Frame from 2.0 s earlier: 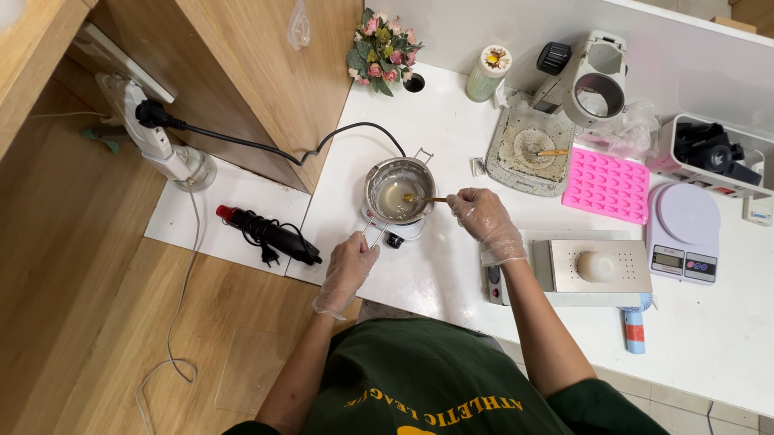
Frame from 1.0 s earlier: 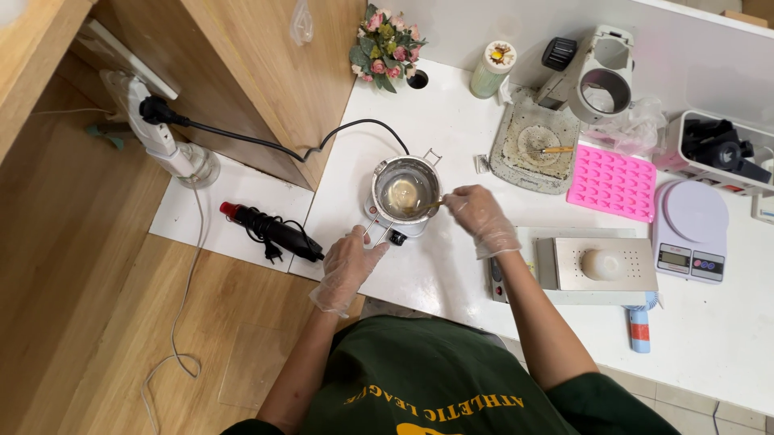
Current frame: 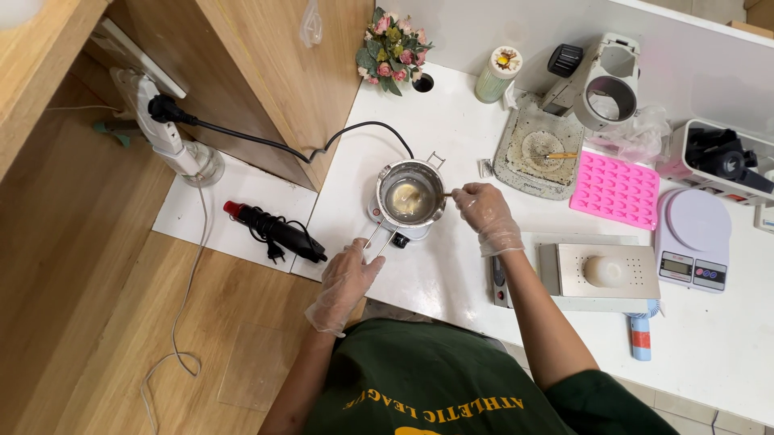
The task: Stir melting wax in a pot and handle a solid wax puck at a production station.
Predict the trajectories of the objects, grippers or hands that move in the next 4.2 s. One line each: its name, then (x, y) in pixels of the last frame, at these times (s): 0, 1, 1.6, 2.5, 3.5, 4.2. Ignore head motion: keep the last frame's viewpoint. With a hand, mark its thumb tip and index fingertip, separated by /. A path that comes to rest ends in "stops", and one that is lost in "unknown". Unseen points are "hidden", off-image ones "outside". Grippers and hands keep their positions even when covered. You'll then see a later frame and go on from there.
gold stirring spoon: (443, 196) (438, 196) (457, 193) (452, 183) (430, 184) (431, 181)
left hand: (381, 260)/(363, 245) (384, 267)/(365, 246) (387, 282)/(364, 264) (390, 245)/(382, 211) (376, 243)/(381, 210) (378, 245)/(380, 214)
right hand: (448, 195)/(453, 200) (450, 197)/(456, 209) (472, 198)/(469, 191) (465, 188)/(459, 181) (442, 195)/(432, 184) (442, 188)/(435, 179)

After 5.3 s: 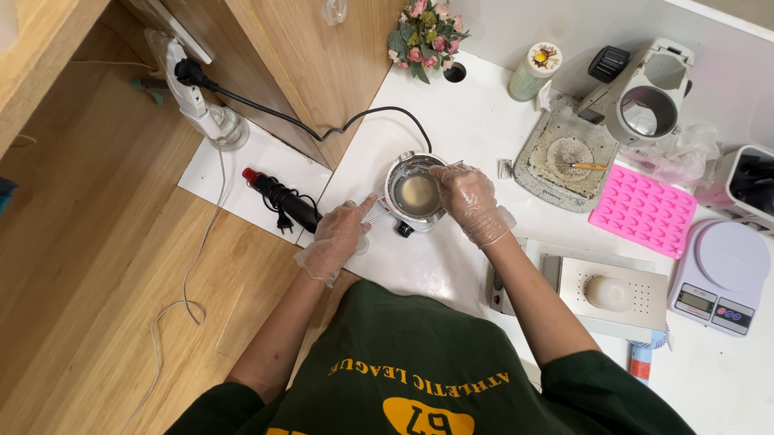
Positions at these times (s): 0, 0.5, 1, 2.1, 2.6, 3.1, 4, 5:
gold stirring spoon: (424, 172) (430, 171) (436, 173) (450, 178) (451, 173) (453, 177) (451, 205) (437, 183)
left hand: (367, 228)/(373, 196) (367, 228)/(373, 197) (366, 228)/(373, 198) (376, 238)/(373, 205) stops
right hand: (439, 181)/(432, 171) (443, 182)/(436, 171) (446, 181)/(442, 173) (464, 185)/(453, 174) (465, 182)/(462, 179) (465, 183)/(473, 183) (476, 202)/(469, 203) (449, 187)/(449, 183)

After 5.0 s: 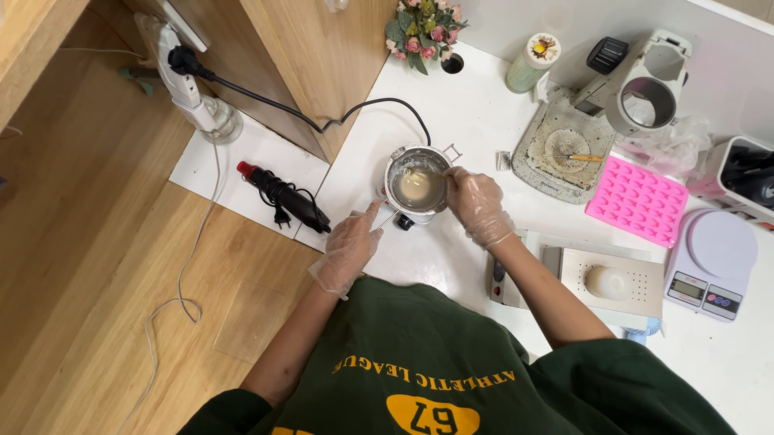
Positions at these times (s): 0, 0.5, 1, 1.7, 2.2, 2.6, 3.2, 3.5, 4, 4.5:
gold stirring spoon: (438, 175) (439, 175) (445, 171) (428, 168) (451, 157) (451, 159) (451, 153) (447, 151) (440, 143) (426, 155)
left hand: (381, 233)/(374, 201) (380, 233)/(375, 202) (379, 233)/(374, 203) (365, 212)/(372, 184) (364, 204)/(372, 174) (365, 204)/(374, 176) (365, 202)/(376, 173) (366, 195)/(379, 167) (362, 175)/(384, 155) (363, 176)/(386, 156)
right hand: (450, 179)/(450, 175) (451, 176)/(452, 173) (454, 172)/(453, 171) (449, 164)/(448, 163) (463, 159)/(464, 155) (463, 160)/(461, 155) (459, 154)/(457, 148) (455, 150)/(453, 145) (448, 138)/(444, 137) (435, 147)/(432, 149)

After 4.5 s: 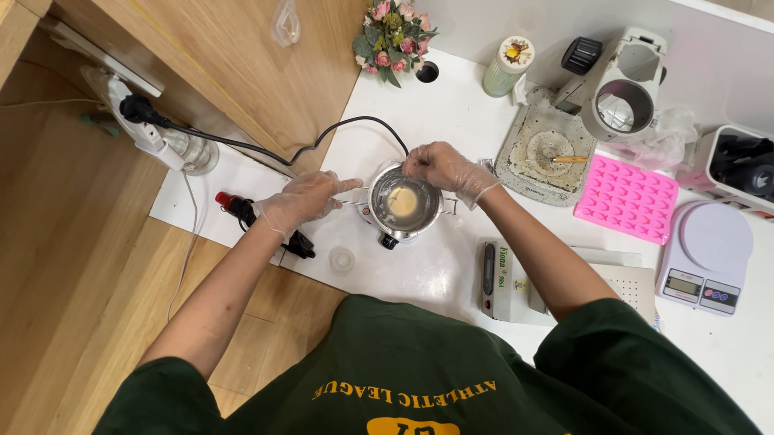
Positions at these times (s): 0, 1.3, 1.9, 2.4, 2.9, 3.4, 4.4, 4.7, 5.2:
gold stirring spoon: (405, 175) (410, 213) (407, 201) stops
round translucent mold with white wax puck: (599, 301) (599, 301) (599, 301) (599, 301) (627, 312) (619, 305) (631, 316) (625, 314) (645, 323)
left hand: (340, 206)/(362, 183) (351, 254)/(345, 221) (350, 257)/(346, 222) (359, 262)/(331, 214) (588, 296)/(582, 278) (625, 291)/(617, 290) (641, 308)/(626, 295) (624, 306)/(615, 292) (639, 315)/(637, 306)
right hand: (411, 170)/(408, 172) (430, 204)/(426, 206) (425, 207)/(425, 203) (515, 277)/(514, 258) (650, 317)/(641, 308) (631, 303)/(618, 297) (638, 313)/(631, 309) (643, 314)/(630, 307) (648, 321)/(651, 306)

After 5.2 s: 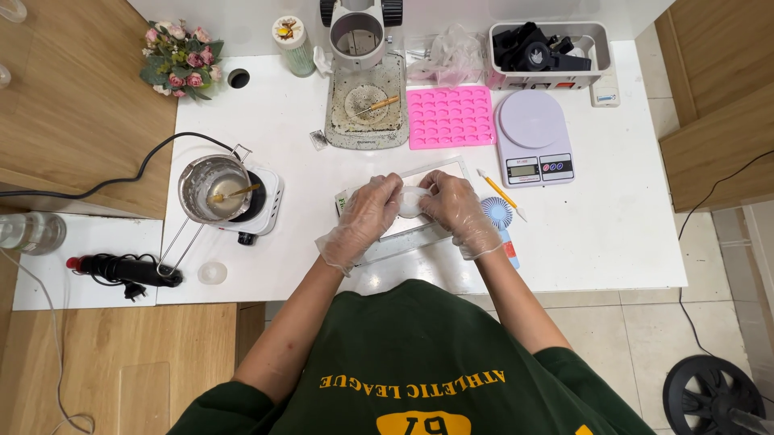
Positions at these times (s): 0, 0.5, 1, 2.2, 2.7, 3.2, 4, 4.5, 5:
round translucent mold with white wax puck: (411, 202) (408, 201) (405, 201) (405, 193) (396, 188) (406, 194) stops
left hand: (398, 197)/(396, 190) (400, 199)/(398, 186) (414, 226)/(402, 183) (422, 212)/(400, 163) (415, 210)/(390, 167) (417, 219)/(390, 177) (421, 217)/(403, 175) (408, 204)/(411, 178) (407, 203)/(405, 178)
right hand: (421, 200)/(426, 187) (421, 197)/(429, 192) (404, 219)/(401, 188) (507, 190)/(514, 184) (423, 185)/(422, 183) (431, 187)/(426, 184) (421, 193)/(422, 191) (422, 193)/(421, 188) (425, 199)/(431, 187)

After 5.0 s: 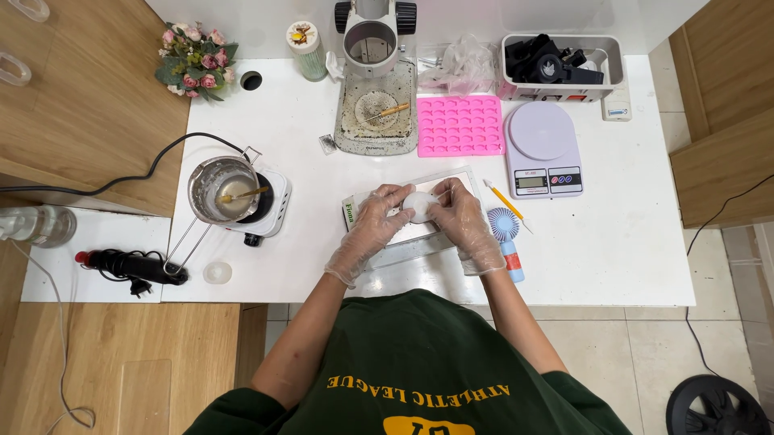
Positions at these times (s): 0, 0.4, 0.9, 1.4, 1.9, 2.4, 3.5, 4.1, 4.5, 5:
left hand: (414, 212)/(413, 187) (416, 194)/(412, 196) (417, 189)/(406, 201) (411, 196)/(407, 198) (406, 199)/(405, 196) (407, 199)/(407, 195) (404, 213)/(410, 191) (399, 225)/(402, 196) (421, 245)/(408, 197) (432, 230)/(414, 180)
right hand: (432, 209)/(438, 196) (422, 195)/(427, 190) (425, 194)/(425, 193) (420, 214)/(423, 195) (430, 210)/(426, 196) (436, 203)/(434, 200) (431, 210)/(428, 193) (436, 223)/(437, 194) (435, 224)/(435, 192) (439, 209)/(433, 181)

